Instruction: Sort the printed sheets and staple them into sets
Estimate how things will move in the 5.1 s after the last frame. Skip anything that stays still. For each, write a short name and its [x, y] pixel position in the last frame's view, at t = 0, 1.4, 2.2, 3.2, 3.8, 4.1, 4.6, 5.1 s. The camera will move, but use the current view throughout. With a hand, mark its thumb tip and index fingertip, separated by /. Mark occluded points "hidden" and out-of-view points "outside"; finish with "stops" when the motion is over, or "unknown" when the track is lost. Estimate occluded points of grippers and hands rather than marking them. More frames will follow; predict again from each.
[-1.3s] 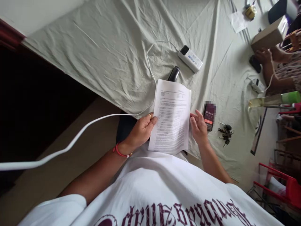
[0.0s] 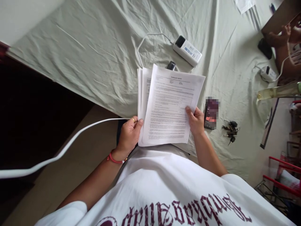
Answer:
stack of printed sheets: [169, 107] [166, 107] [167, 106] [167, 106] [164, 110] [165, 109] [166, 107] [167, 108]
left hand: [143, 120]/[141, 126] [135, 115]/[134, 117] [136, 115]/[129, 107] [133, 115]/[135, 112] [139, 117]/[136, 117] [136, 114]/[134, 116] [138, 118]/[131, 110] [137, 118]/[133, 108]
right hand: [187, 108]/[184, 105] [186, 111]/[184, 107] [187, 111]/[185, 108] [192, 109]/[192, 110] [191, 109]/[190, 108] [190, 109]/[190, 109] [191, 109]/[191, 111] [191, 110]/[190, 107]

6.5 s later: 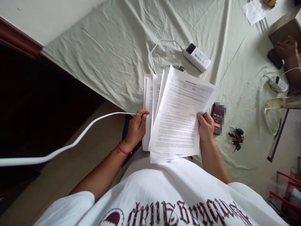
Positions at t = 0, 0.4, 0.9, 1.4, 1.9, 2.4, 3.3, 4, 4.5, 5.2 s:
stack of printed sheets: [177, 114] [174, 114] [173, 112] [181, 106] [171, 115] [171, 117] [172, 133] [266, 76] [243, 127] [185, 128]
left hand: [145, 115]/[148, 114] [146, 114]/[148, 114] [148, 116]/[145, 115] [148, 114]/[144, 115] [149, 115]/[149, 115] [149, 115]/[146, 119] [162, 139]/[155, 126] [181, 118]/[177, 99] [177, 130]/[174, 125] [175, 140]/[178, 135]
right hand: [198, 114]/[197, 111] [194, 113]/[192, 113] [193, 112]/[193, 113] [202, 111]/[204, 114] [189, 114]/[191, 114] [192, 114]/[193, 117] [191, 130]/[192, 127] [218, 120]/[229, 105] [200, 120]/[204, 110] [200, 133]/[197, 131]

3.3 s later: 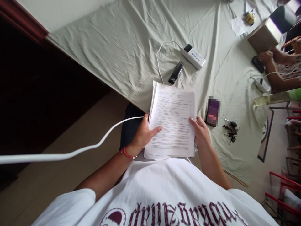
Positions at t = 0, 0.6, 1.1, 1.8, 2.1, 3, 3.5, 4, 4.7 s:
stack of printed sheets: [172, 121] [252, 52] [237, 107] [184, 115] [182, 121] [180, 114] [181, 114] [179, 116] [180, 125]
black stapler: [176, 73] [176, 73] [176, 73] [176, 73] [176, 73] [176, 73] [176, 73] [177, 78] [175, 84]
left hand: [163, 125]/[155, 114] [183, 95]/[179, 81] [178, 112]/[175, 109] [176, 123]/[178, 122] [169, 118]/[174, 123] [163, 119]/[161, 126] [162, 118]/[162, 125] [161, 119]/[160, 127] [162, 126]/[161, 133]
right hand: [190, 118]/[191, 117] [216, 99]/[223, 89] [198, 108]/[201, 100] [199, 119]/[196, 120] [196, 123]/[193, 125] [196, 112]/[194, 113] [183, 58]/[187, 52] [172, 69]/[175, 63] [172, 75]/[171, 68]

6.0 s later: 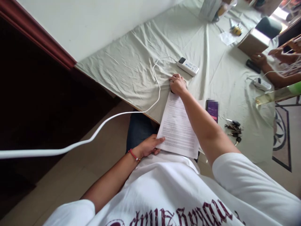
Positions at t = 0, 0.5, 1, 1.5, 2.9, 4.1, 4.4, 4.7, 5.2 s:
stack of printed sheets: [179, 126] [179, 123] [180, 117] [170, 115] [177, 117] [186, 112] [184, 115] [181, 113] [180, 114]
black stapler: [173, 90] [176, 80] stops
left hand: [168, 138]/[168, 144] [165, 138]/[167, 145] [166, 139]/[168, 143] [158, 134]/[160, 140] [156, 121]/[156, 125] [159, 109]/[158, 110] [163, 112]/[159, 113] [162, 109]/[153, 113] [158, 107]/[152, 111]
right hand: [169, 81]/[167, 80] [189, 101]/[191, 93] [193, 113]/[199, 105] [185, 117]/[185, 121] [191, 110]/[188, 108] [205, 108]/[202, 111] [201, 108]/[198, 111] [198, 108]/[195, 110] [197, 109]/[194, 112]

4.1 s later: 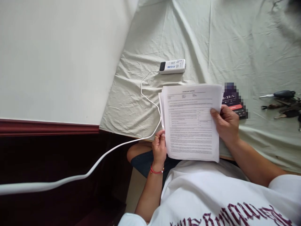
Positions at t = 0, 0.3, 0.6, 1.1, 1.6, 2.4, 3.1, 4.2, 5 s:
stack of printed sheets: [191, 123] [191, 128] [187, 127] [186, 128] [183, 127] [178, 130] [178, 132] [181, 128] [182, 128]
left hand: [163, 134]/[164, 132] [167, 135]/[166, 136] [165, 135]/[161, 139] [160, 135]/[159, 137] [160, 136]/[159, 135] [156, 137]/[153, 139] [153, 137]/[152, 140] [154, 136]/[146, 141] [156, 137]/[152, 141]
right hand: [211, 110]/[211, 112] [207, 112]/[206, 114] [202, 114]/[202, 114] [202, 114]/[203, 117] [200, 116]/[201, 117] [198, 119]/[198, 120] [197, 121]/[197, 120] [200, 116]/[202, 117] [202, 115]/[202, 116]

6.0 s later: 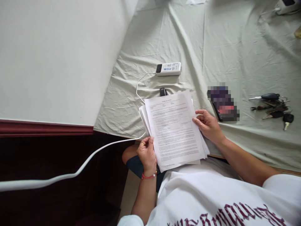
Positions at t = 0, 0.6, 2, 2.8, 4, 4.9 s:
left hand: [152, 137]/[151, 139] [153, 137]/[152, 138] [149, 138]/[149, 135] [150, 137]/[148, 139] [148, 138]/[150, 137] [153, 136]/[140, 135]
right hand: [192, 119]/[194, 115] [191, 120]/[192, 120] [195, 118]/[197, 119] [192, 120]/[193, 121] stops

